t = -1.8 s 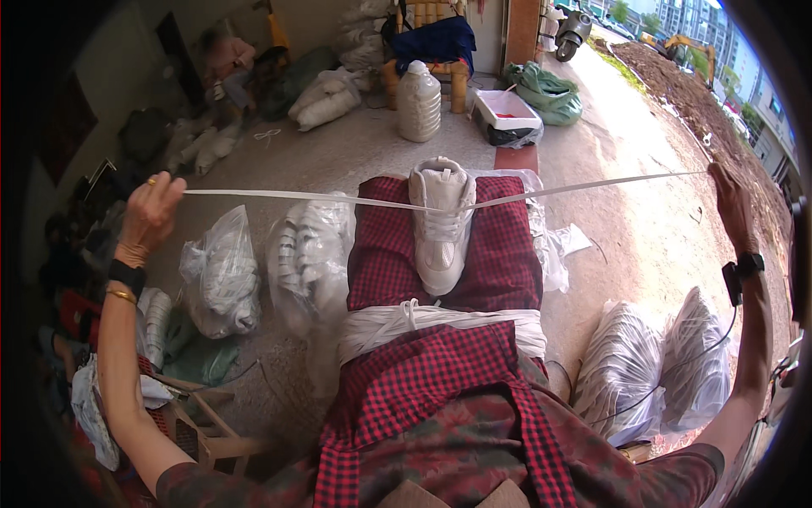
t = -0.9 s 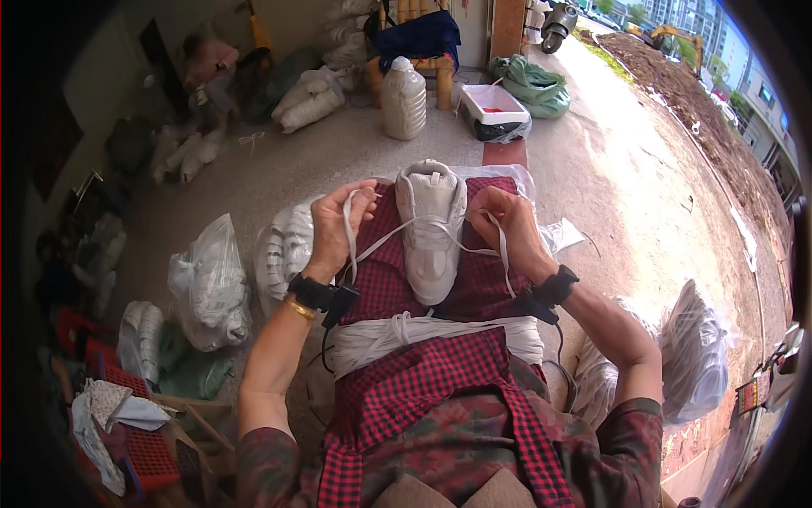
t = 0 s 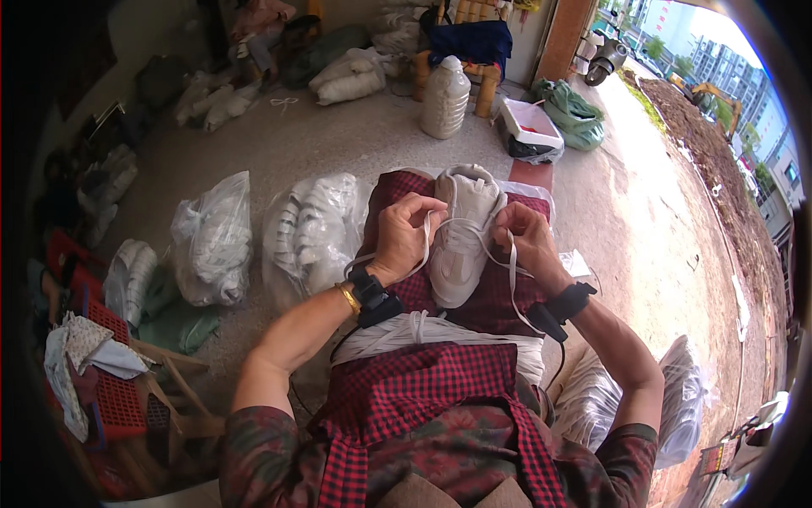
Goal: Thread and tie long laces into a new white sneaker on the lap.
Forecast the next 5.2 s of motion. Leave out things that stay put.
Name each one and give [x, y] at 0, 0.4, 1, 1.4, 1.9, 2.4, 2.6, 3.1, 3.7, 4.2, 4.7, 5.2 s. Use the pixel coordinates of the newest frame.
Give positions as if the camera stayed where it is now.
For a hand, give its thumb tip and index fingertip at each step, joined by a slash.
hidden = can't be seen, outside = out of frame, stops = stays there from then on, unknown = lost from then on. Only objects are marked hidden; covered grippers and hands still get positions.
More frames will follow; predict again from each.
white shoelace: [462, 224] [462, 228] [462, 229] [471, 237] [469, 242] [466, 242] [464, 241] [469, 242] [473, 242] [477, 246] [478, 246] [462, 220]
left hand: [444, 211]/[445, 207] [443, 218]/[453, 208] [436, 211]/[446, 204] [501, 204]/[506, 205] [452, 207]/[448, 205] [449, 208]/[445, 206] [456, 213]/[451, 210] [463, 215]/[470, 205] [460, 208]/[457, 196] [473, 221]/[471, 218] [471, 222]/[472, 218] [376, 166]/[375, 164]
right hand: [495, 234]/[498, 228] [511, 217]/[502, 208] [485, 205]/[493, 200] [534, 212]/[553, 207] [481, 205]/[482, 184] [476, 213]/[479, 186] [478, 215]/[479, 189] [486, 220]/[488, 195] [514, 201]/[512, 190] [503, 232]/[504, 198] [488, 233]/[494, 210] [452, 179]/[444, 173]

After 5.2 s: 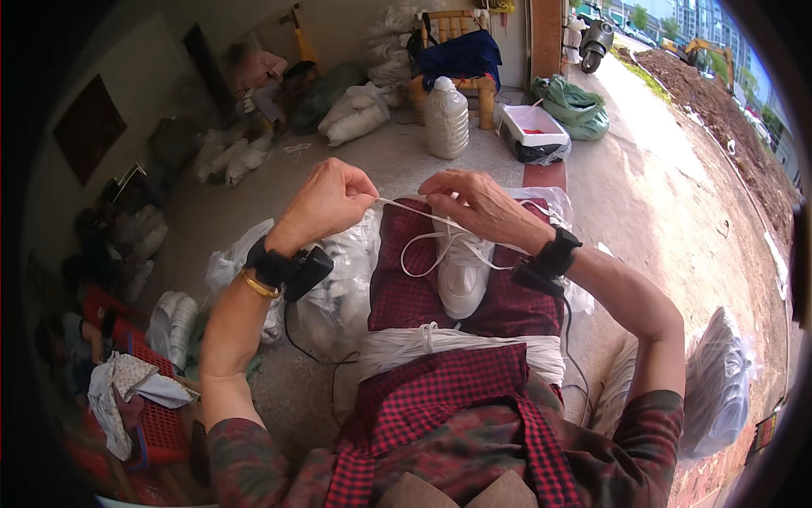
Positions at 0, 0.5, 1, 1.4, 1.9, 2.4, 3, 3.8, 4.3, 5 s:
white shoelace: [454, 234] [456, 239] [470, 238] [467, 238] [467, 243] [469, 244] [471, 243] [460, 236] [463, 240] [465, 228]
left hand: [368, 200]/[368, 198] [422, 204]/[427, 202] [468, 225]/[464, 218] [460, 236]/[454, 231] [450, 224]/[453, 221] [450, 226]/[450, 218] [448, 228]/[451, 218] [444, 227]/[444, 222] [374, 202]/[369, 203] [322, 199]/[319, 189]
right hand: [435, 198]/[430, 193] [452, 199]/[448, 208] [492, 242]/[489, 239] [485, 237]/[485, 231] [482, 229]/[480, 223] [484, 227]/[486, 220] [474, 220]/[480, 220] [470, 233]/[472, 231] [500, 195]/[491, 211] [556, 211]/[559, 208]

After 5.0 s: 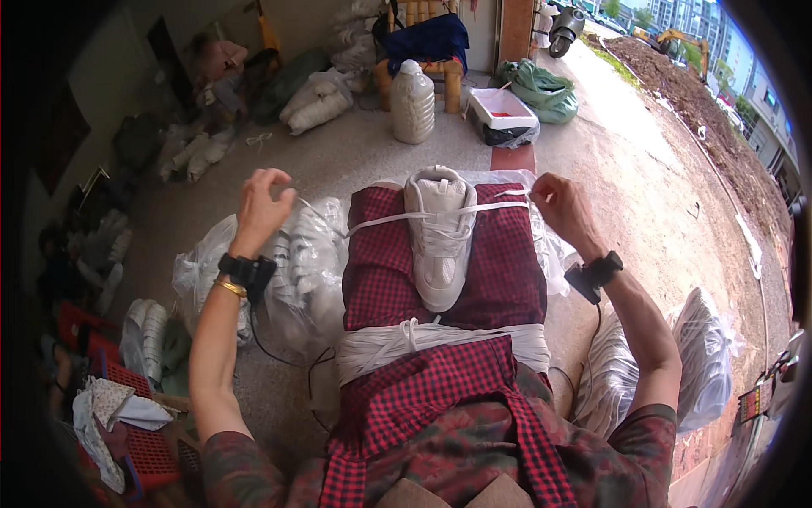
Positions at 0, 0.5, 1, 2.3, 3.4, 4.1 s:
left hand: [286, 191]/[283, 180] [375, 199]/[366, 201] [417, 217]/[411, 203] [390, 208]/[408, 204] [272, 199]/[278, 193] [242, 209]/[252, 190]
right hand: [535, 196]/[538, 193] [484, 219]/[467, 205] [471, 219]/[463, 212] [455, 219]/[464, 214] [601, 213]/[598, 210] [578, 214]/[566, 201]

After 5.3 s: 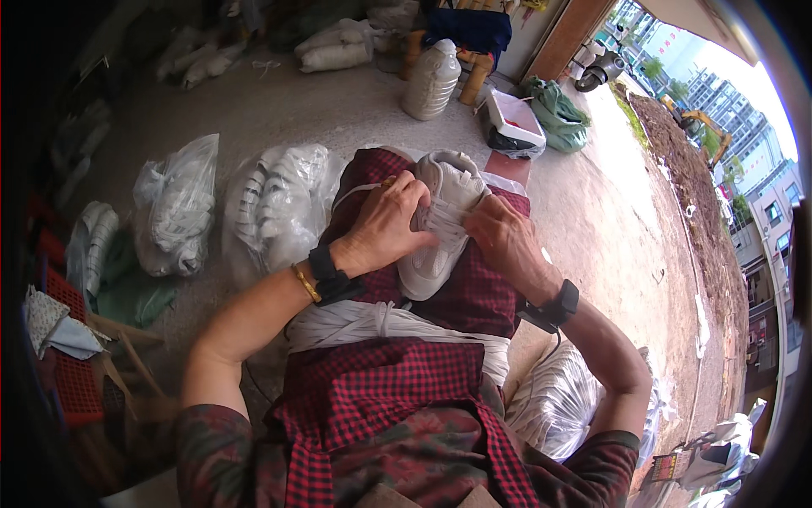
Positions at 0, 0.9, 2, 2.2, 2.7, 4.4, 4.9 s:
left hand: [430, 241]/[423, 206] [427, 238]/[413, 206] [380, 162]/[372, 170] [392, 183]/[393, 170] [414, 203]/[425, 185] [429, 207]/[435, 189] [429, 204]/[428, 193]
right hand: [475, 234]/[470, 225] [472, 248]/[467, 240] [475, 228]/[472, 201] [478, 216]/[475, 202] [466, 208]/[466, 202] [467, 222]/[465, 203] [467, 225]/[464, 206]

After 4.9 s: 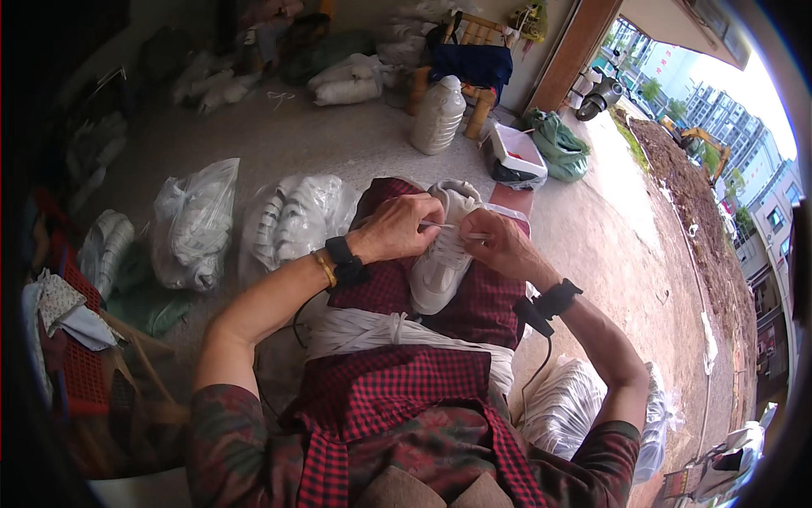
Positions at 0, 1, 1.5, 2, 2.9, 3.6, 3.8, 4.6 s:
white shoelace: [450, 230] [452, 227] [453, 228] [471, 231] [449, 232] stops
left hand: [435, 229]/[434, 219] [399, 214]/[393, 207] [248, 149]/[255, 144] [162, 140]/[167, 129] [421, 222]/[424, 219] [419, 224]/[422, 221] [419, 220]/[421, 215] [428, 215]/[431, 210]
right hand: [469, 247]/[466, 230] [504, 248]/[503, 242] [580, 273]/[581, 266] [683, 285]/[684, 280] [478, 249]/[481, 247] [473, 254]/[471, 248] [475, 245]/[470, 242] [479, 238]/[483, 228]

